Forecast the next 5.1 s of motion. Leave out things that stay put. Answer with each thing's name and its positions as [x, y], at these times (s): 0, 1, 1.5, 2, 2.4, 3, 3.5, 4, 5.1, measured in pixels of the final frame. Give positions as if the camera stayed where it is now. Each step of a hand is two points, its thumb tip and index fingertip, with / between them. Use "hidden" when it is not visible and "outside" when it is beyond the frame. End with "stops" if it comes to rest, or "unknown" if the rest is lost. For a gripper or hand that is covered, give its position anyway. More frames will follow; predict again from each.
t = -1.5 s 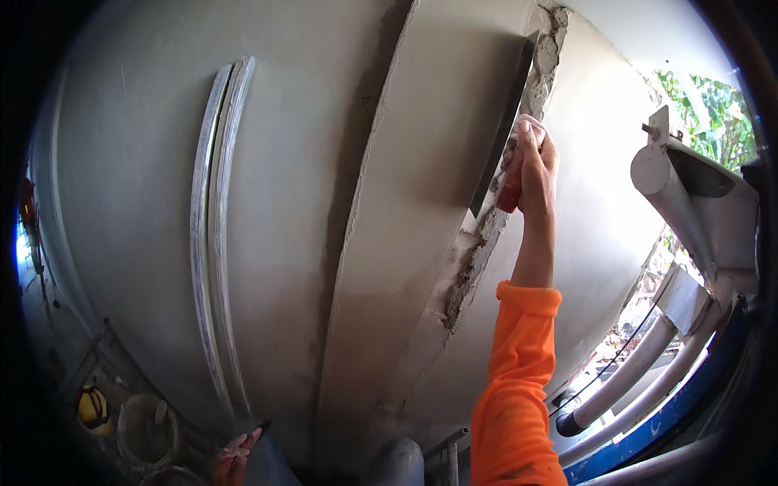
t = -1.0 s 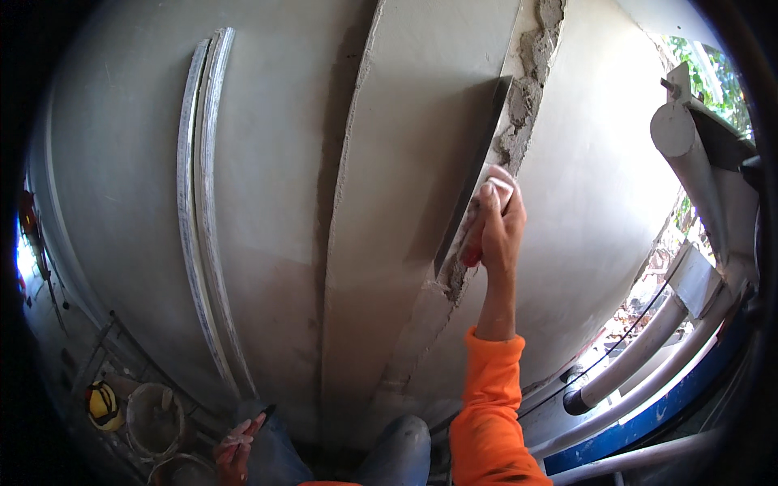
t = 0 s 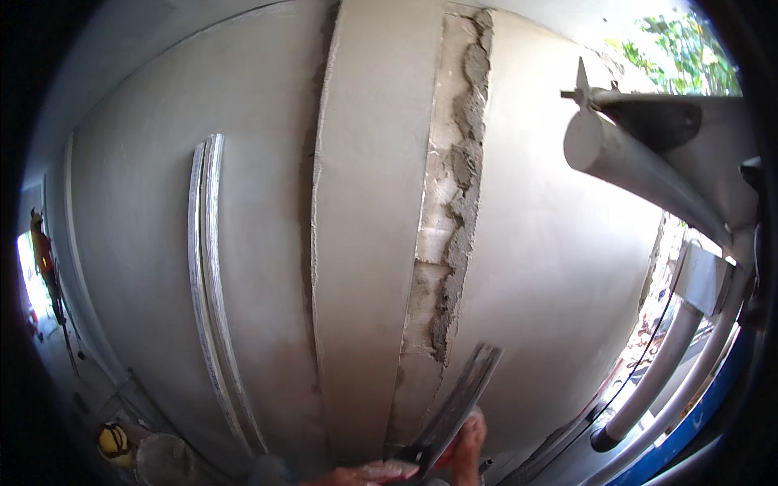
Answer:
steel finishing trowel with red handle: [455, 409] [471, 59] [464, 53] [460, 63] [454, 111] [436, 268] [404, 389] [416, 461] [464, 72]
paintbrush with red handle: [391, 468] [271, 472] [252, 467] [254, 470] [254, 473] [262, 474] [269, 480] [368, 447] [308, 459]
left hand: outside/[397, 485] [275, 475]/[280, 470] [252, 473]/[255, 467] [252, 474]/[255, 468] [251, 478]/[253, 472] outside/[255, 485] outside [358, 481]/[363, 474] [297, 471]/[306, 471]
right hand: [465, 415]/[458, 407] [474, 40]/[479, 58] [471, 34]/[475, 56] [463, 46]/[468, 61] [460, 94]/[461, 109] [435, 268]/[443, 260] [406, 392]/[413, 382] [423, 462]/[420, 456] [467, 57]/[488, 70]

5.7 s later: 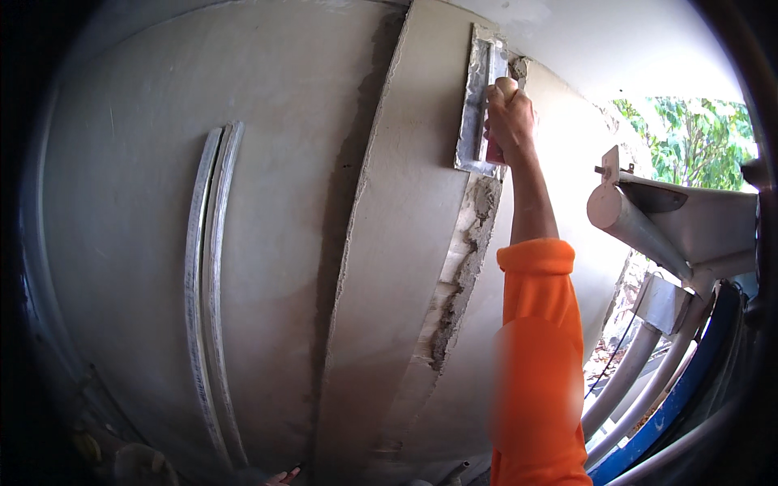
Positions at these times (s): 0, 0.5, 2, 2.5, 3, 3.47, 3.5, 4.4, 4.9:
steel finishing trowel with red handle: [483, 101] [436, 158] [468, 135] [484, 130] [420, 262] [391, 303] [388, 307] [425, 288] [417, 310]
left hand: [294, 483]/[303, 481] [298, 483]/[307, 480] [300, 482]/[307, 476] [299, 485]/[306, 479] outside/[298, 481] outside/[284, 482] stops
right hand: [492, 89]/[494, 94] [444, 160]/[459, 160] [472, 133]/[477, 132] [490, 124]/[500, 130] [422, 289]/[435, 275] [397, 336]/[411, 323] [396, 341]/[410, 328] [414, 325]/[432, 316] [404, 354]/[422, 341]

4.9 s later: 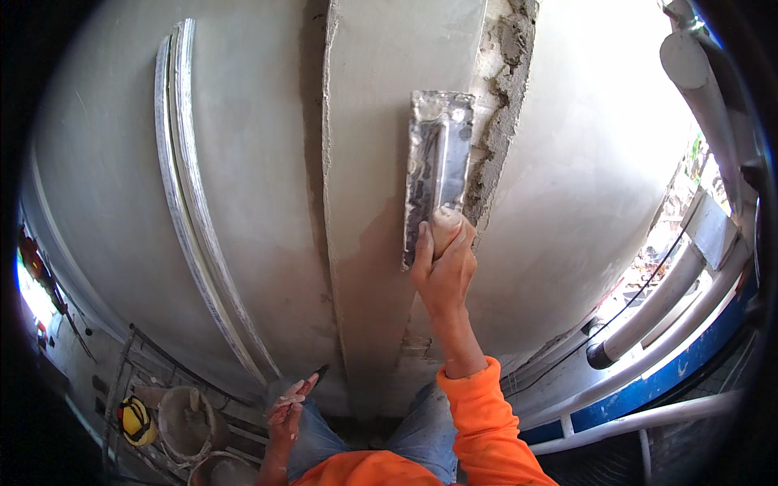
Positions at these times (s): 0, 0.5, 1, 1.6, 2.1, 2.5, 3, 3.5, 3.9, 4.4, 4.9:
steel finishing trowel with red handle: [435, 182] [427, 216] [422, 251] [427, 263] [408, 344] [525, 169] outside outside [462, 64] [400, 288] [500, 236]
paintbrush with red handle: [308, 385] [308, 389] [309, 391] [311, 387] [359, 332] hidden hidden hidden [365, 384] [311, 337] hidden
left hand: [298, 404]/[301, 400] [300, 409]/[302, 403] [301, 411]/[303, 405] [300, 406]/[301, 402] [336, 371]/[339, 370] [395, 406]/[403, 402] [388, 402]/[396, 402] [376, 399]/[384, 392] [361, 402]/[371, 399] [296, 364]/[297, 354] [391, 422]/[399, 418]
right hand: [421, 241]/[444, 223] [416, 269]/[436, 254] [410, 291]/[430, 280] [411, 308]/[431, 300] [407, 376]/[411, 370] [542, 223]/[535, 224] outside outside [478, 57]/[492, 72] [392, 331]/[405, 319] [518, 250]/[516, 240]

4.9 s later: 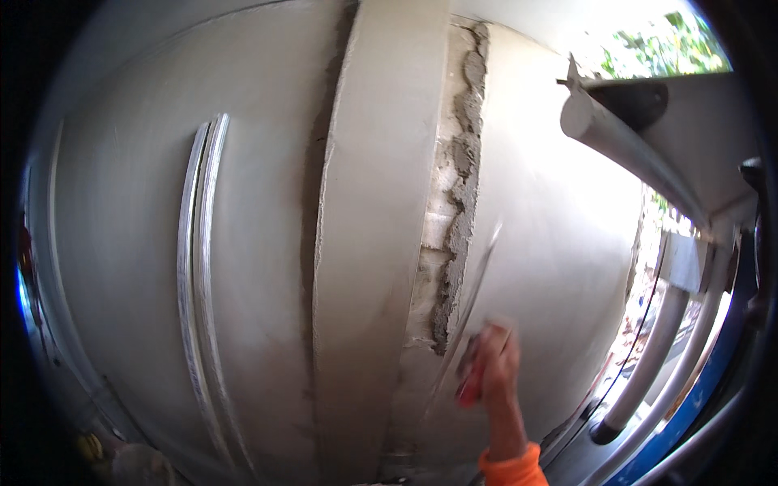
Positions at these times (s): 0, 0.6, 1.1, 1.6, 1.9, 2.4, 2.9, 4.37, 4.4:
steel finishing trowel with red handle: [467, 322] [473, 73] [464, 58] [461, 68] [453, 128] [422, 316] [381, 446] [449, 250] [446, 231]
paintbrush with red handle: hidden hidden hidden [293, 480] [289, 476] outside outside outside outside
right hand: [484, 331]/[483, 325] [491, 59]/[488, 81] [481, 42]/[480, 64] [474, 53]/[472, 72] [469, 111]/[466, 135] [433, 320]/[433, 309] [393, 454]/[395, 441] [455, 288]/[466, 285] [454, 263]/[467, 262]

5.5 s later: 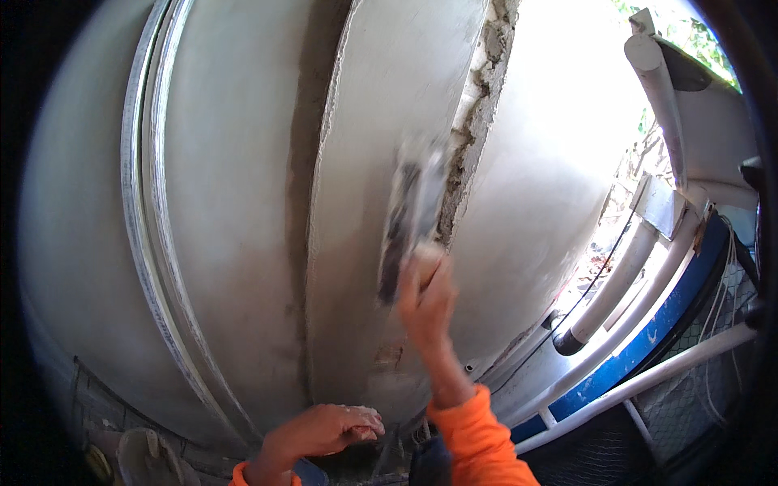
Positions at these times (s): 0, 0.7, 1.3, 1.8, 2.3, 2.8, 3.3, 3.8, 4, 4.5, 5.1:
steel finishing trowel with red handle: [411, 222] [371, 299] [447, 329] [513, 16] [457, 62] [482, 44] [363, 259] [493, 248] [517, 56] outside [447, 0]
paintbrush with red handle: [362, 430] [333, 389] [398, 378] [386, 385] [384, 384] [378, 384] [261, 326] [408, 377] [401, 394] hidden hidden
left hand: [369, 432]/[379, 430] [327, 413]/[330, 402] [390, 423]/[396, 417] [391, 406]/[400, 399] [386, 407]/[394, 401] [384, 402]/[391, 395] [238, 356]/[238, 345] [400, 418]/[416, 413] [394, 415]/[405, 412] [384, 412]/[398, 408] [376, 416]/[387, 405]
right hand: [409, 257]/[420, 249] [366, 335]/[378, 327] [452, 353]/[435, 349] [530, 4]/[525, 23] [467, 66]/[471, 78] [493, 44]/[497, 60] [373, 309]/[383, 298] [517, 255]/[501, 249] [548, 65]/[536, 76] outside outside

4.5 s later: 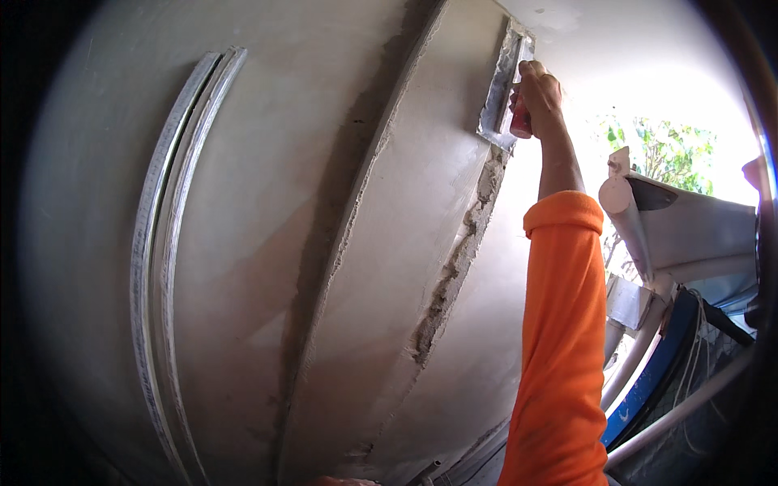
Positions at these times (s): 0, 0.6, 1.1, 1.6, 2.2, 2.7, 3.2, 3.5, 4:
steel finishing trowel with red handle: [506, 87] [453, 144] [493, 111] [379, 332] [503, 213] [504, 97] [492, 119] [446, 230] [412, 442]
paintbrush with red handle: hidden hidden [352, 483] [347, 484] hidden hidden [255, 480] [250, 485] [307, 484]
left hand: outside outside outside outside outside outside/[297, 483] outside/[272, 480] outside/[262, 485] outside
right hand: [522, 62]/[519, 71] [475, 125]/[473, 136] [512, 89]/[504, 101] [381, 369]/[392, 364] [532, 202]/[515, 208] [532, 93]/[516, 110] [520, 114]/[501, 132] [469, 233]/[455, 246] [424, 451]/[408, 445]

